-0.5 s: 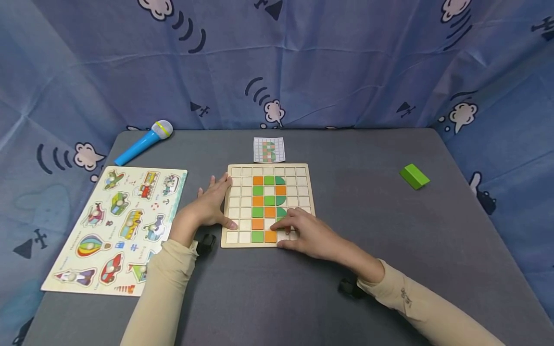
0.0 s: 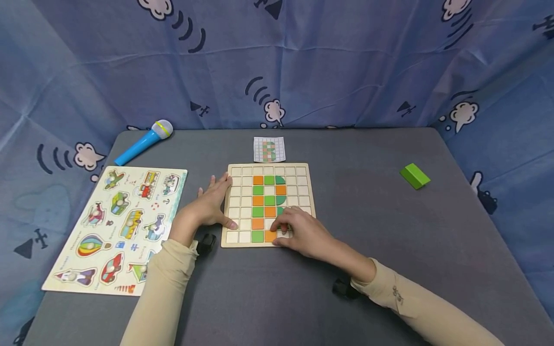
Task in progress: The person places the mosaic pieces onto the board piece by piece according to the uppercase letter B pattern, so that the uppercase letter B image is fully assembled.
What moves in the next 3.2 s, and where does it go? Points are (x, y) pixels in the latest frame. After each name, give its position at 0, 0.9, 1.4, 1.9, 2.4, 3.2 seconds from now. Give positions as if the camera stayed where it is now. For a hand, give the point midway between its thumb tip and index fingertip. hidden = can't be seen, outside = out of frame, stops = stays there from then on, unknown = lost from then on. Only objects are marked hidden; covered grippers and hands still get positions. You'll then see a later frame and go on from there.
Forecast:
dark green quarter-circle mosaic piece: hidden (325, 238) (326, 232) (311, 224) (297, 221) (282, 235)
right hand: (283, 237) (330, 230) (334, 234) (321, 223) (304, 222) (294, 234)

